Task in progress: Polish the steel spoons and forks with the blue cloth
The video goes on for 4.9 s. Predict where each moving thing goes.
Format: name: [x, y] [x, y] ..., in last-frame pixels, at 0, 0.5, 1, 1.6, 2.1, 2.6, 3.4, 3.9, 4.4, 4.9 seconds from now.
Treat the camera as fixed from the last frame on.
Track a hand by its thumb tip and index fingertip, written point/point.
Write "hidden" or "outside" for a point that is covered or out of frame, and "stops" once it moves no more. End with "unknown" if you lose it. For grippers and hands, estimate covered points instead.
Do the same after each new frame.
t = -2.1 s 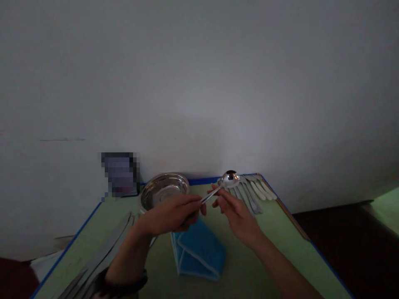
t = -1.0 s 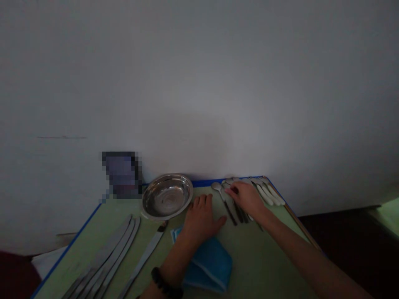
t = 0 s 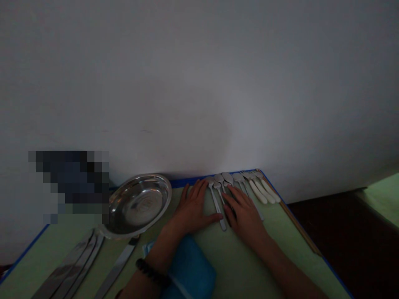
steel spoon: [217, 205] [217, 205] [217, 205] [210, 207] outside stops
blue cloth: [189, 269] [189, 269] [189, 269] [189, 269] [189, 269] [189, 269] [189, 269] [189, 269] [189, 269] [181, 269]
steel table knife: hidden hidden hidden hidden hidden hidden outside [65, 284] [167, 205] [137, 215]
steel table knife: [118, 267] [118, 267] [118, 267] [118, 267] outside outside outside stops
right hand: [229, 206]/[222, 194] [225, 208]/[226, 190] [230, 205]/[226, 192] [220, 223]/[217, 202] [185, 274]/[178, 243] [185, 273]/[178, 242] [185, 273]/[177, 242] [130, 266]/[134, 235] [153, 219]/[154, 217] [159, 297]/[172, 244]

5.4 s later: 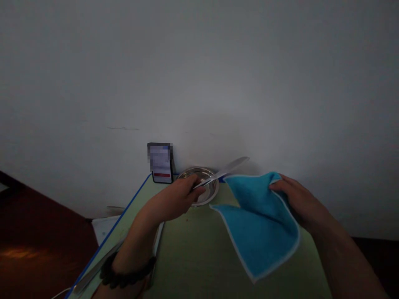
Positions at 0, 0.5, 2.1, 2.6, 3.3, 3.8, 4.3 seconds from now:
blue cloth: [261, 221] hidden [279, 177] [257, 199] [245, 190] [286, 234] [237, 200]
steel table knife: [210, 179] [217, 184] [211, 168] [214, 158] [189, 147] [210, 156] [202, 153]
left hand: [204, 188]/[201, 193] [211, 194]/[209, 200] [214, 183]/[207, 195] [218, 167]/[222, 183] [207, 178]/[199, 179] [226, 183]/[226, 184] [225, 179]/[201, 183]

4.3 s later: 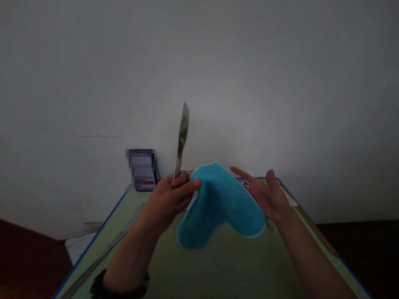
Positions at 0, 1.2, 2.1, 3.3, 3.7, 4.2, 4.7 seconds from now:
blue cloth: [218, 202] [194, 188] [215, 193] [234, 195] [279, 163] [229, 240] [274, 250]
steel table knife: [179, 159] [150, 163] [168, 165] [180, 168] [204, 181] [207, 224] [201, 224]
left hand: [202, 182]/[179, 189] [173, 167]/[161, 182] [184, 187]/[185, 176] [190, 177]/[186, 186] [199, 188]/[200, 204] [207, 225]/[199, 237] [185, 234]/[188, 232]
right hand: [267, 170]/[233, 172] [221, 195]/[224, 182] [245, 183]/[241, 172] [248, 177]/[240, 177] [287, 157]/[282, 151] [218, 228]/[214, 222] [254, 226]/[249, 226]

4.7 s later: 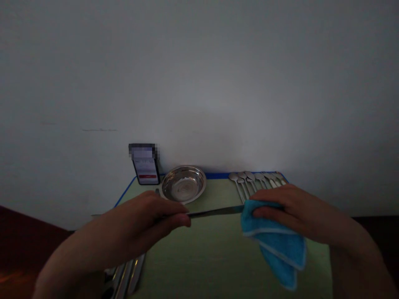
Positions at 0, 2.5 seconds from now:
steel table knife: [203, 213] [209, 209]
left hand: [186, 223]/[189, 222] [199, 212]/[191, 222]

